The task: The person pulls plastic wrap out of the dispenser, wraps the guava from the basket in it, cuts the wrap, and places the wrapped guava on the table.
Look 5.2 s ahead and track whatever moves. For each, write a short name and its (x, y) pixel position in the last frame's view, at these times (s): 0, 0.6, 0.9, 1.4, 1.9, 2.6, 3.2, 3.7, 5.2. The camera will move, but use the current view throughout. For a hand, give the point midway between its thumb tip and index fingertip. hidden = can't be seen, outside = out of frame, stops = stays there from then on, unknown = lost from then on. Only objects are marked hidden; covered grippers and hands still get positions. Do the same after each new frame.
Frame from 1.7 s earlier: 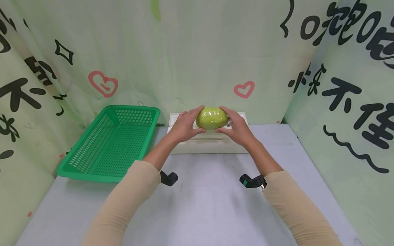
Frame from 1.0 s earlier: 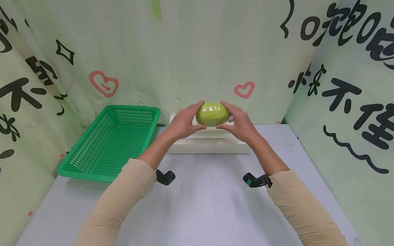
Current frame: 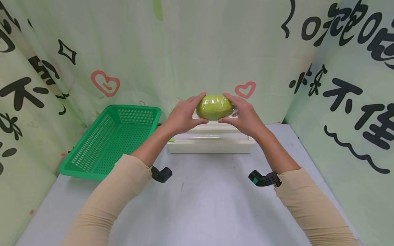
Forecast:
green guava: (214, 107) (215, 104) (215, 103) (216, 101) (217, 100) (214, 109) (214, 119) (214, 122) (215, 127)
clear plastic wrap: (212, 128) (212, 127) (212, 126) (212, 126) (212, 126) (211, 129) (209, 134) (209, 136) (212, 140)
left hand: (211, 108) (212, 105) (212, 104) (211, 103) (211, 102) (212, 112) (211, 114) (211, 116) (212, 128)
right hand: (226, 109) (227, 106) (227, 104) (228, 102) (230, 102) (227, 110) (220, 121) (222, 124) (221, 126)

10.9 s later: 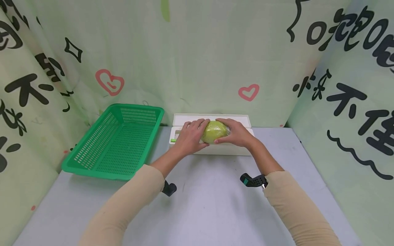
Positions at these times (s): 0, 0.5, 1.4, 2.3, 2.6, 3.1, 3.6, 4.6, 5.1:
green guava: (214, 132) (215, 131) (214, 131) (214, 131) (215, 131) (214, 129) (215, 127) (215, 123) (216, 121)
left hand: (214, 133) (215, 132) (215, 131) (213, 132) (213, 132) (212, 130) (213, 128) (213, 124) (213, 123)
right hand: (220, 130) (221, 130) (223, 131) (222, 132) (223, 132) (223, 130) (224, 128) (225, 124) (225, 123)

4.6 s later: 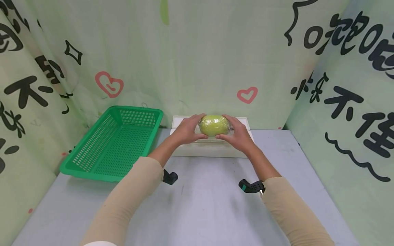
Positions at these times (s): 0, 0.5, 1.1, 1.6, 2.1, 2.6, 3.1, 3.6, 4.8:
green guava: (214, 125) (215, 123) (215, 121) (216, 118) (216, 117) (217, 115) (217, 114) (217, 111) (220, 105)
clear plastic wrap: (212, 139) (213, 137) (213, 136) (213, 135) (213, 134) (214, 133) (213, 133) (214, 132) (215, 130)
left hand: (212, 126) (212, 125) (213, 122) (213, 120) (213, 118) (214, 117) (213, 115) (214, 113) (215, 108)
right hand: (223, 126) (224, 125) (225, 122) (226, 120) (226, 119) (227, 116) (228, 115) (227, 113) (231, 106)

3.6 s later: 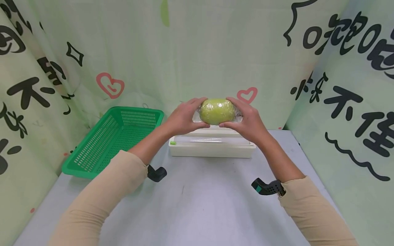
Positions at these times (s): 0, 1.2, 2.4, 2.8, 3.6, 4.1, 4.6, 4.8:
green guava: (217, 111) (220, 105) (221, 106) (221, 112) (219, 121) (219, 124) stops
clear plastic wrap: (214, 132) (215, 130) (215, 131) (214, 134) (210, 138) (210, 139) stops
left hand: (214, 113) (215, 108) (217, 110) (217, 117) (214, 124) (215, 125) (216, 116) (217, 119)
right hand: (227, 113) (231, 106) (232, 107) (228, 114) (226, 125) stops

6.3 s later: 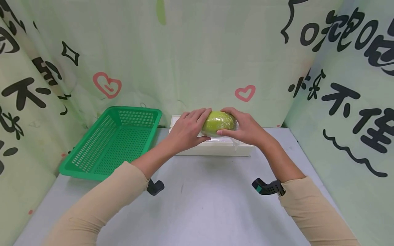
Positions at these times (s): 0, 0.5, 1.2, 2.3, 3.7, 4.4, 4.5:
green guava: (219, 124) (218, 125) (214, 126) (214, 138) (215, 148) (214, 154) (214, 154)
clear plastic wrap: (216, 139) (216, 140) (213, 140) (213, 141) (214, 144) stops
left hand: (216, 125) (215, 126) (215, 128) (216, 136) (216, 148) (215, 151) (215, 151)
right hand: (224, 123) (224, 123) (222, 129) (221, 138) (222, 145) (221, 154) (221, 155)

